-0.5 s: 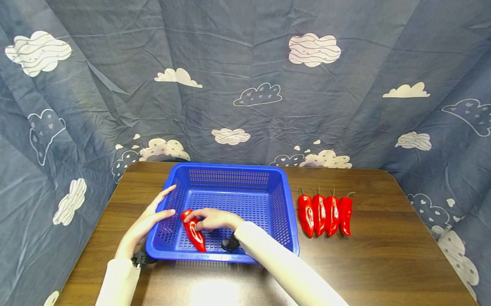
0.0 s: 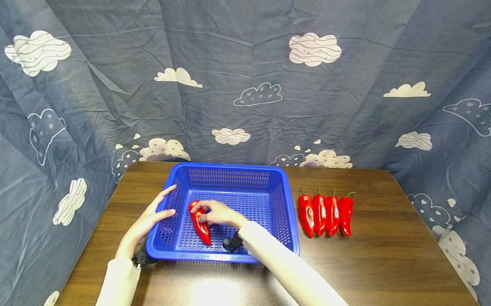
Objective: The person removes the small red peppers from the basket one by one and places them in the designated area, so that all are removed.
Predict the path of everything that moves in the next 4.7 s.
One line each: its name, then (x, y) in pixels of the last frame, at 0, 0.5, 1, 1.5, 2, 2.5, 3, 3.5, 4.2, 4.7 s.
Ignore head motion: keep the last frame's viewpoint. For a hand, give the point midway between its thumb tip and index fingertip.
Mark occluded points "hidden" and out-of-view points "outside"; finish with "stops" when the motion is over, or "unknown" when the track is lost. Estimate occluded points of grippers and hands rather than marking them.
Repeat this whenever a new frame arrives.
red pepper: (200, 224) (205, 218) (211, 211) (219, 206) (233, 201) (248, 199) (261, 199) (275, 197) (292, 196) (303, 200)
right hand: (204, 217) (209, 212) (215, 206) (223, 200) (237, 195) (252, 191) (266, 191) (279, 188) (297, 187) (309, 189)

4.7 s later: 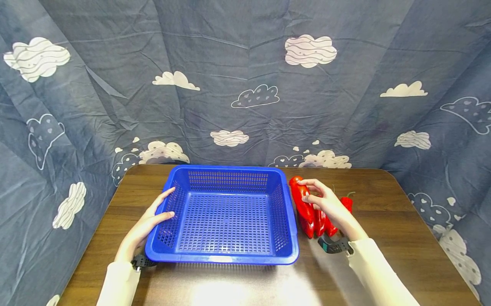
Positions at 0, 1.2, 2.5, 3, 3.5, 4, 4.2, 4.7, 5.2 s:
red pepper: (302, 201) (328, 205) (351, 213) (357, 215) (361, 217) stops
right hand: (307, 190) (334, 195) (357, 201) (362, 204) (367, 206) (364, 210) (364, 210) (364, 209) (368, 200)

